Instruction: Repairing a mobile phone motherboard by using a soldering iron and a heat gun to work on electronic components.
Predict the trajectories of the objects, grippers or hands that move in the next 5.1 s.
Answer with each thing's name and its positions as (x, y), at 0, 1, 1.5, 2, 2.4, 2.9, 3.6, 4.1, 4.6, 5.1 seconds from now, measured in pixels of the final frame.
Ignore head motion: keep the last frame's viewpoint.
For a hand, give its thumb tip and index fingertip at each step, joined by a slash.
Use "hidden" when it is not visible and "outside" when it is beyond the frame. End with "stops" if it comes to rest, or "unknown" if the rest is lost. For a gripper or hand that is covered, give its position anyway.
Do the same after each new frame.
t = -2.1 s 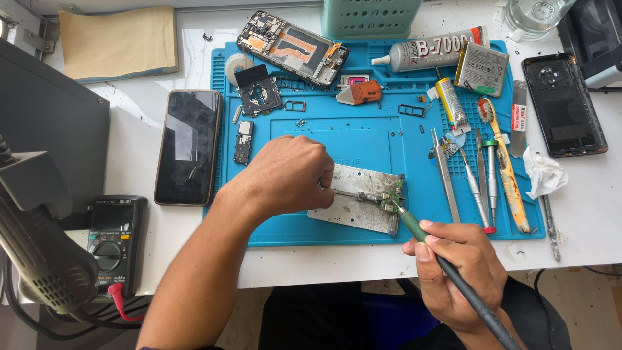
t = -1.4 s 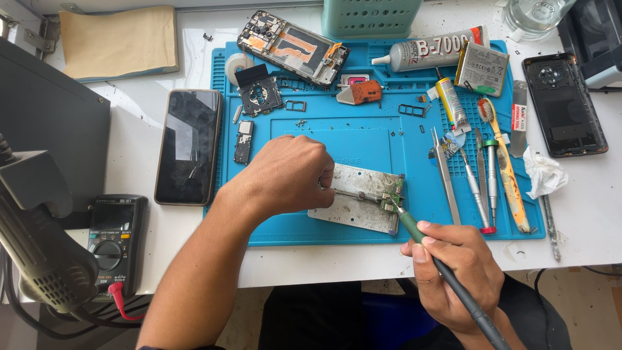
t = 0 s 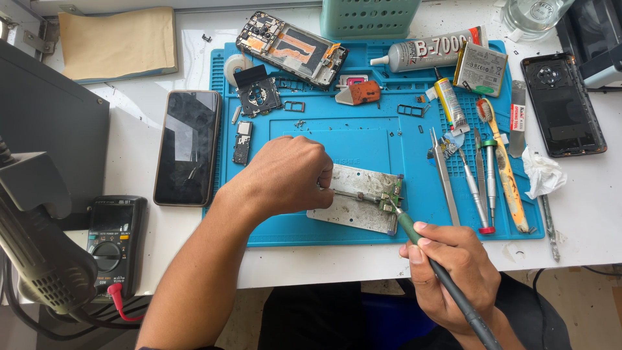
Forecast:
green and black soldering iron: (439, 271) (428, 274) (428, 274) (437, 272) (438, 271) (439, 271) (443, 271) (448, 268) (478, 255) (473, 256)
left hand: (316, 192)/(313, 194) (318, 191)/(314, 194) (317, 192)/(313, 194) (319, 192)/(315, 194) (317, 192)/(314, 194) (316, 193)/(313, 195) (318, 194)/(315, 194) (315, 193)/(316, 194) (312, 198)/(331, 196) (312, 197)/(330, 196)
right hand: (417, 251)/(419, 247) (404, 255)/(412, 251) (406, 253)/(416, 250) (414, 256)/(420, 248) (415, 253)/(420, 246) (417, 255)/(420, 246) (419, 253)/(422, 244) (423, 251)/(426, 243) (449, 245)/(453, 230) (440, 242)/(443, 230)

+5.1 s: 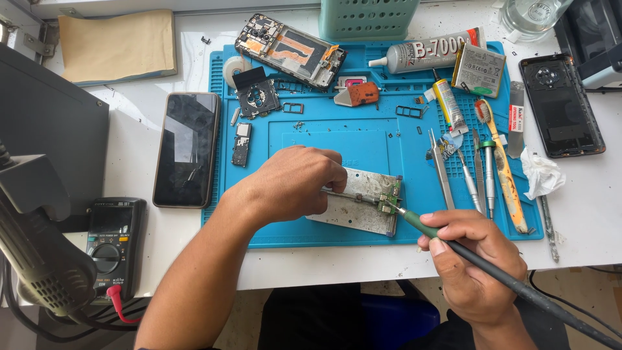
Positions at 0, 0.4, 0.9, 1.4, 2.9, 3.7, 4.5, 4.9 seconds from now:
green and black soldering iron: (471, 257) (466, 267) (448, 271) (447, 271) (448, 273) (447, 271) stops
left hand: (311, 198)/(328, 197) (315, 199)/(331, 200) (324, 169)/(340, 176) stops
right hand: (438, 243)/(441, 231) (437, 256)/(435, 246) (417, 256)/(420, 247) (417, 257)/(419, 248) (419, 262)/(421, 249) (418, 255)/(419, 250) stops

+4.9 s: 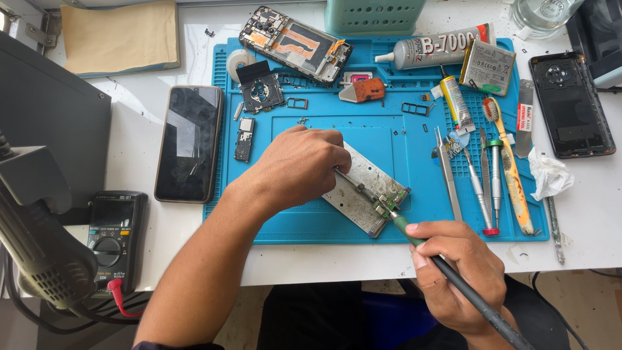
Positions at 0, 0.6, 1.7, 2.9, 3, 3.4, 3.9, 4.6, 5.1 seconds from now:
green and black soldering iron: (447, 271) (484, 262) (477, 189) (459, 172) (458, 171) (465, 179) (469, 186) (467, 184) (455, 171)
left hand: (328, 166)/(344, 173) (332, 168)/(351, 169) (350, 163)/(379, 172) (364, 167)/(378, 159) (362, 167)/(377, 159) (363, 167)/(375, 162) stops
right hand: (419, 256)/(420, 247) (458, 250)/(463, 242) (462, 194)/(482, 171) (443, 183)/(448, 152) (441, 184)/(444, 156) (442, 192)/(453, 170) (448, 195)/(462, 182) (446, 192)/(460, 181) (436, 182)/(449, 173)

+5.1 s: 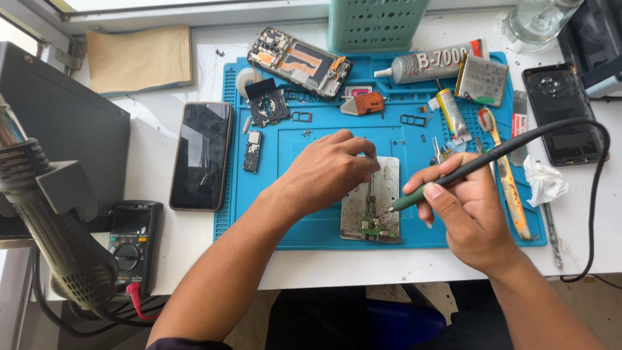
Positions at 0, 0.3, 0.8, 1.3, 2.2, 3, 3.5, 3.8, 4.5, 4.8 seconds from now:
green and black soldering iron: (450, 179) (456, 185) (455, 191) (458, 197) (455, 197) (458, 196) (452, 198) stops
right hand: (432, 189)/(444, 180) (435, 196)/(447, 185) (439, 195)/(455, 186) (441, 198)/(458, 190) (446, 194)/(456, 185) (449, 193)/(456, 186) (447, 197)/(457, 191) stops

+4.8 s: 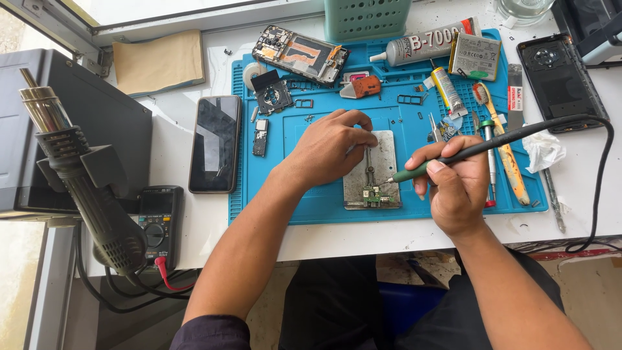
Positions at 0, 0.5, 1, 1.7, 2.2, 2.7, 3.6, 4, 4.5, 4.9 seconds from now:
green and black soldering iron: (443, 161) (444, 160) (445, 157) (444, 157) (444, 156) (443, 159) (445, 157) (456, 168) (460, 175) (441, 153)
right hand: (437, 160)/(447, 157) (437, 158)/(448, 154) (435, 157)/(446, 151) (439, 154)/(449, 148) (436, 155)/(446, 150) (435, 157)/(445, 152) (438, 156)/(448, 151) (434, 171)/(446, 169) (431, 176)/(444, 178) (433, 151)/(443, 147)

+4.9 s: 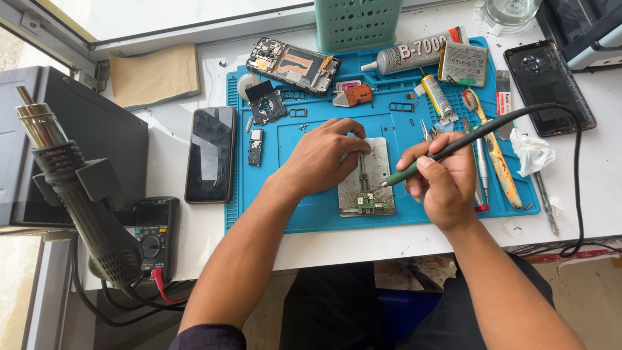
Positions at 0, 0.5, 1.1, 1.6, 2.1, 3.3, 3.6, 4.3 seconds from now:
green and black soldering iron: (432, 158) (432, 157) (433, 158) (440, 163) (428, 154) (423, 148) stops
right hand: (425, 157)/(435, 153) (423, 156)/(433, 148) (424, 158)/(433, 150) (430, 161)/(440, 156) (421, 152)/(431, 144) (415, 147)/(424, 136) stops

